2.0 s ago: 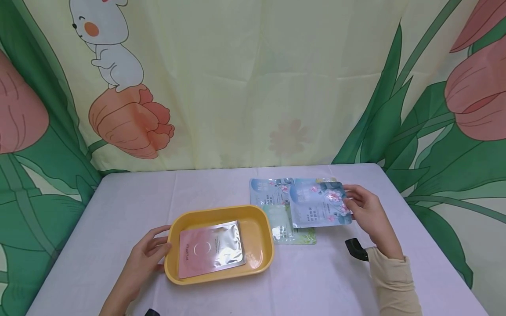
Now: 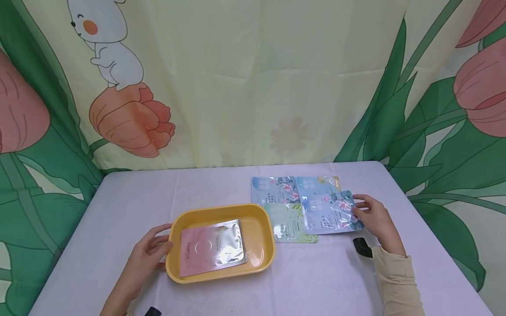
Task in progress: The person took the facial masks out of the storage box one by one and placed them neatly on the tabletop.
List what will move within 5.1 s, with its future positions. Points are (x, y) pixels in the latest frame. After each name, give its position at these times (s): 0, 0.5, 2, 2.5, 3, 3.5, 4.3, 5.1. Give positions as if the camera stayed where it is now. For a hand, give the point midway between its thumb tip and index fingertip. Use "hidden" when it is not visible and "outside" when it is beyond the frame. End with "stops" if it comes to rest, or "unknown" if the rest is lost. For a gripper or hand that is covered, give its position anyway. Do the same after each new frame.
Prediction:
right hand: (356, 205) (356, 207) (339, 192) (327, 194) (314, 198) (299, 203) (276, 213) (257, 220)

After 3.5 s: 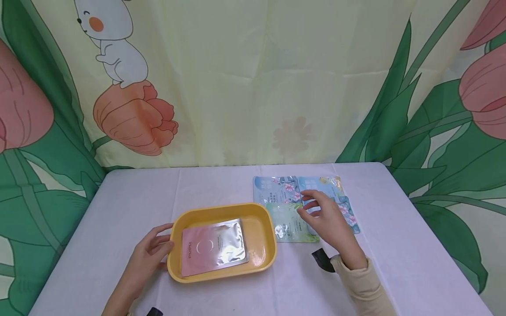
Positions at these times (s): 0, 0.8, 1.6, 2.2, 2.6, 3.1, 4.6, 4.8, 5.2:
right hand: (302, 203) (279, 212) (259, 220) (248, 226) (242, 232) (237, 239) (239, 231) (240, 229) (240, 227)

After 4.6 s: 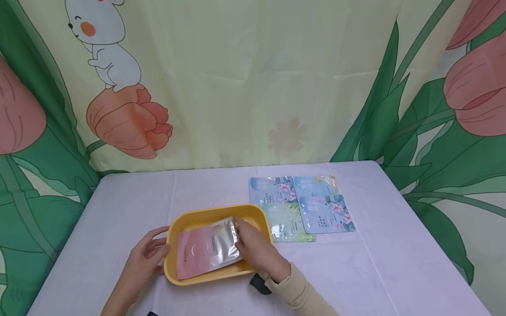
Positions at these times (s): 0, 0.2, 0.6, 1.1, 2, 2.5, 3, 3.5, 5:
pink and silver facial mask packet: (209, 248) (210, 248) (212, 246) (219, 239) (235, 229) (243, 225) (255, 220) (266, 216) (300, 216)
right hand: (235, 232) (236, 230) (236, 228) (242, 221) (258, 214) (269, 211) (283, 208) (295, 206) (330, 207)

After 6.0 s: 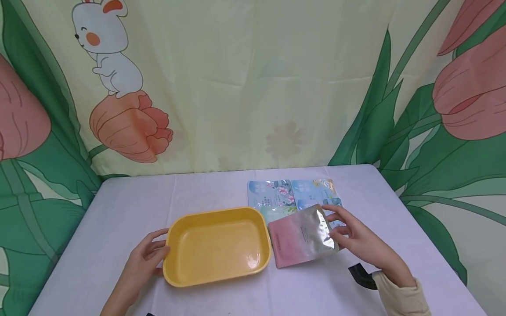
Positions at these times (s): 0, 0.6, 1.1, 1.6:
pink and silver facial mask packet: (303, 236) (301, 247) (299, 251) (297, 257)
right hand: (328, 221) (323, 232) (322, 239) (323, 249)

